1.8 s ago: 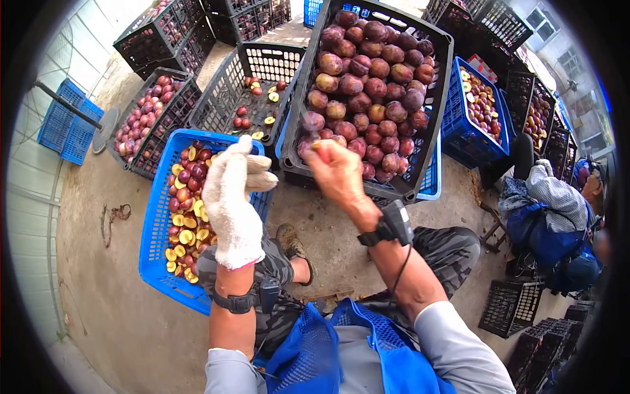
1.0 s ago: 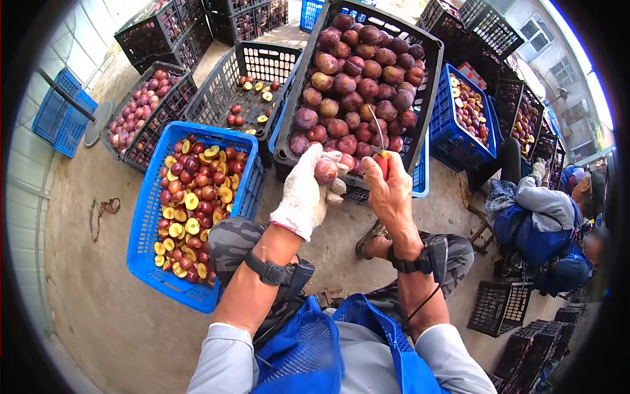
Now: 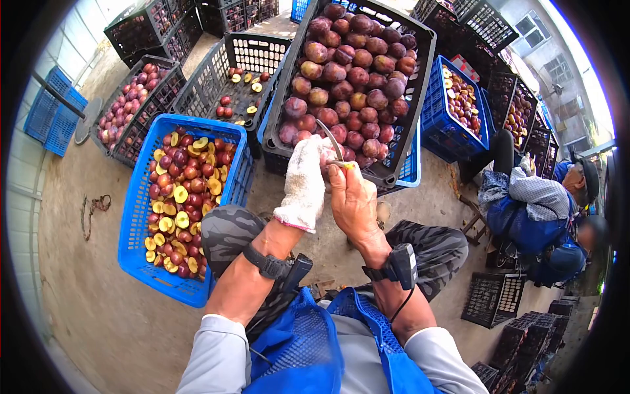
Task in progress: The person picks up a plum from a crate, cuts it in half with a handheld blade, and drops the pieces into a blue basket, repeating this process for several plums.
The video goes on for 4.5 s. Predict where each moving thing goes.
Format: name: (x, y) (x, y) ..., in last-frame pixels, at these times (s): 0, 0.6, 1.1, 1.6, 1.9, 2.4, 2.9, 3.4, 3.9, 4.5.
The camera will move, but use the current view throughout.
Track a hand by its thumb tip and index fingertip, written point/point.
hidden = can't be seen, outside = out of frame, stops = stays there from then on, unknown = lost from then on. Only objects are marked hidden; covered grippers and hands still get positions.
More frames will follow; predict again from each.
curved knife with red handle: (342, 163) (368, 145) (338, 187) (338, 179) (341, 172) (348, 231) (341, 224) (419, 164) (356, 156) (349, 142)
red plum: (329, 167) (322, 174) (318, 160) (327, 159) (337, 154) (332, 227) (322, 214) (324, 174) (346, 179) (319, 165)
left hand: (310, 144)/(321, 143) (312, 150)/(330, 159) (305, 144)/(328, 136) (312, 143)/(330, 134) (324, 143)/(342, 133) (335, 238)/(345, 212) (326, 230)/(337, 195) (312, 157)/(344, 162) (342, 174)/(345, 165) (308, 138)/(321, 149)
right hand: (332, 170)/(335, 170) (363, 166)/(375, 168) (335, 197)/(338, 205) (332, 189)/(338, 196) (338, 181)/(335, 185) (354, 227)/(361, 244) (344, 228)/(351, 241) (397, 176)/(398, 173) (349, 164)/(339, 178) (323, 151)/(326, 160)

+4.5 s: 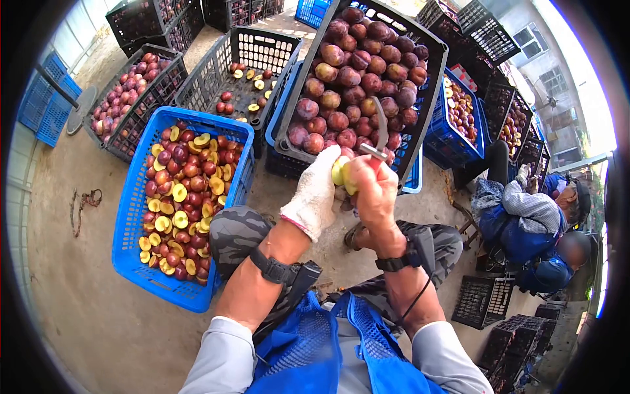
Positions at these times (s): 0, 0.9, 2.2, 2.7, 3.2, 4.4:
curved knife with red handle: (376, 152) hidden (361, 187) (370, 197) (360, 205) (368, 211)
red plum: hidden (345, 152) (348, 191) (341, 180) (346, 191) (362, 195)
left hand: (332, 144)/(344, 156) (227, 136)/(252, 131) (347, 166)/(365, 177) (324, 144)/(360, 168) (326, 147)/(359, 179) (367, 196)/(368, 179)
right hand: (350, 159)/(352, 168) (334, 155)/(354, 150) (358, 199)/(362, 205) (371, 207)/(370, 207) (356, 217)/(362, 214) (374, 216)/(364, 233)

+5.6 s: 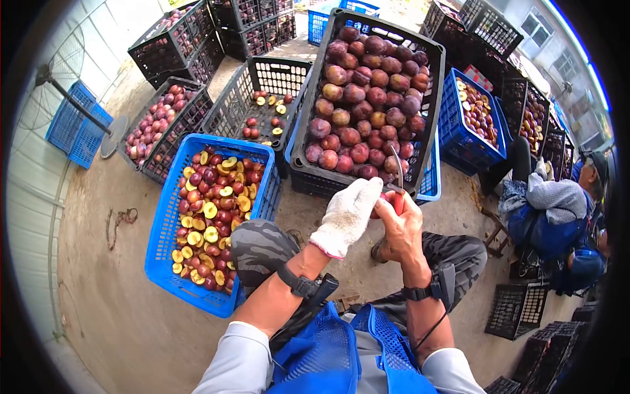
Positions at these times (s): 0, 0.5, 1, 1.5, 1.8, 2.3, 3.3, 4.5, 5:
curved knife with red handle: (398, 188) (378, 163) (405, 161) (338, 55) (352, 94) (374, 168) (343, 192) (349, 205) (356, 196)
red plum: (380, 205) (355, 185) (344, 183) hidden hidden hidden hidden hidden hidden
yellow-fleshed plum half: hidden hidden (386, 182) (246, 82) hidden hidden hidden hidden hidden
red plum: hidden hidden (365, 171) (365, 171) (356, 153) (327, 190) (331, 194) (331, 185) (346, 178)
left hand: (373, 185)/(380, 188) (356, 172)/(360, 178) (334, 162)/(360, 178) (246, 163)/(270, 158) (286, 166)/(304, 166) (315, 169)/(336, 171) (323, 173)/(344, 177) (311, 159)/(346, 162) (321, 157)/(352, 165)
right hand: (378, 198)/(377, 195) (354, 172)/(363, 177) (396, 163)/(386, 179) (327, 76)/(337, 83) (356, 162)/(362, 147) (361, 179)/(357, 181) (339, 201)/(345, 199) (344, 214)/(349, 209) (356, 201)/(351, 212)

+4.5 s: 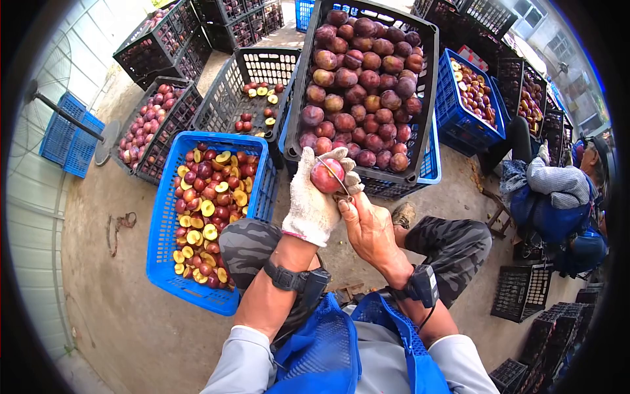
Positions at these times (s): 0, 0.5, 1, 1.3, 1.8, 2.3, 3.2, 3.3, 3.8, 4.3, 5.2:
curved knife with red handle: (346, 195) (353, 185) (374, 218) (380, 228) (371, 248) (388, 189) (374, 164) (375, 164) (382, 190) (343, 91) (374, 137)
red plum: (327, 175) (342, 168) (348, 210) (367, 219) (359, 245) (364, 189) (348, 185) (349, 185) (364, 194) hidden hidden
left hand: (304, 150)/(341, 150) (314, 147)/(348, 153) (352, 220)/(359, 197) (369, 224)/(371, 196) (363, 259)/(373, 226) (346, 171)/(376, 176) (347, 171)/(347, 171) (351, 172)/(348, 172) (359, 173)/(372, 185) (246, 163)/(271, 156) (323, 156)/(347, 158)
right hand: (342, 205)/(346, 199) (353, 191)/(349, 202) (377, 222)/(393, 239) (383, 228)/(382, 252) (374, 251)/(383, 253) (380, 201)/(390, 182) (348, 173)/(351, 179) (349, 173)/(354, 179) (367, 187)/(369, 185) (341, 97)/(333, 115) (352, 161)/(358, 145)

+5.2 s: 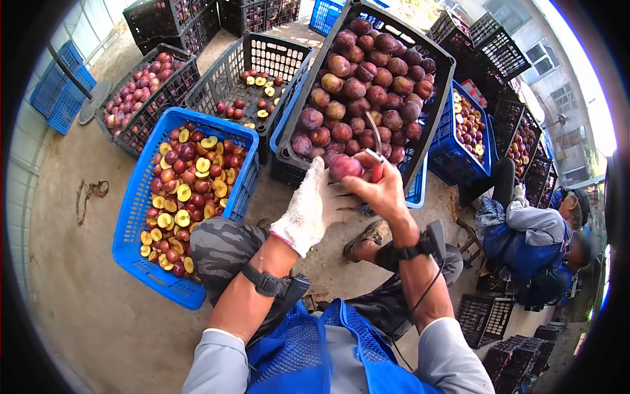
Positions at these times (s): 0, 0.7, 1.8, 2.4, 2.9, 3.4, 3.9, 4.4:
curved knife with red handle: (376, 156) (361, 197) (362, 222) (355, 218) (370, 214) (379, 239) (360, 263) (407, 213)
dark red plum: (345, 169) (346, 197) (340, 204) (344, 203) (355, 199) (366, 229) (346, 268) (371, 213)
left hand: (321, 164)/(343, 170) (335, 168)/(354, 179) (330, 168)/(359, 196) (339, 167)/(354, 191) (363, 206)/(364, 178) (367, 246)/(374, 216) (349, 286)/(359, 261) (360, 195)/(385, 210)
right hand: (349, 175)/(357, 160) (359, 205)/(365, 207) (360, 233)/(364, 231) (349, 226)/(352, 232) (368, 221)/(361, 234) (378, 243)/(376, 264) (360, 273)/(364, 272) (396, 223)/(404, 207)

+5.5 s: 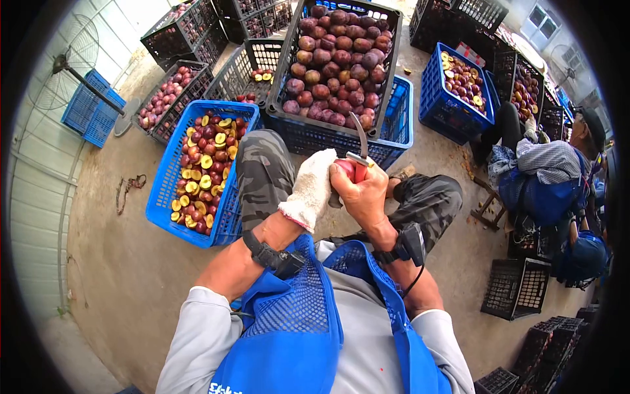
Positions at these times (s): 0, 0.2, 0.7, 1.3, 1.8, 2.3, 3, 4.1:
curved knife with red handle: (361, 160) (371, 165) (366, 120) (325, 91) (321, 90) (287, 81) (314, 94) (287, 149)
dark red plum: (342, 171) (357, 174) (305, 126) (286, 124) (277, 120) (244, 125) (238, 126) (278, 144)
yellow-fleshed plum half: hidden hidden (352, 137) (317, 112) (315, 111) (285, 100) (309, 108) (311, 108)
left hand: (326, 151)/(340, 165) (347, 157)/(355, 172) (304, 112)/(323, 121) (276, 109)/(295, 110) (269, 102)/(286, 102) (240, 109)/(252, 107) (230, 114)/(240, 108) (270, 132)/(275, 131)
right hand: (334, 167)/(343, 167) (350, 171)/(359, 167) (359, 121)/(351, 131) (320, 93)/(316, 106) (318, 92)/(312, 104) (285, 85)/(282, 99) (309, 93)/(315, 103) (292, 155)/(298, 151)

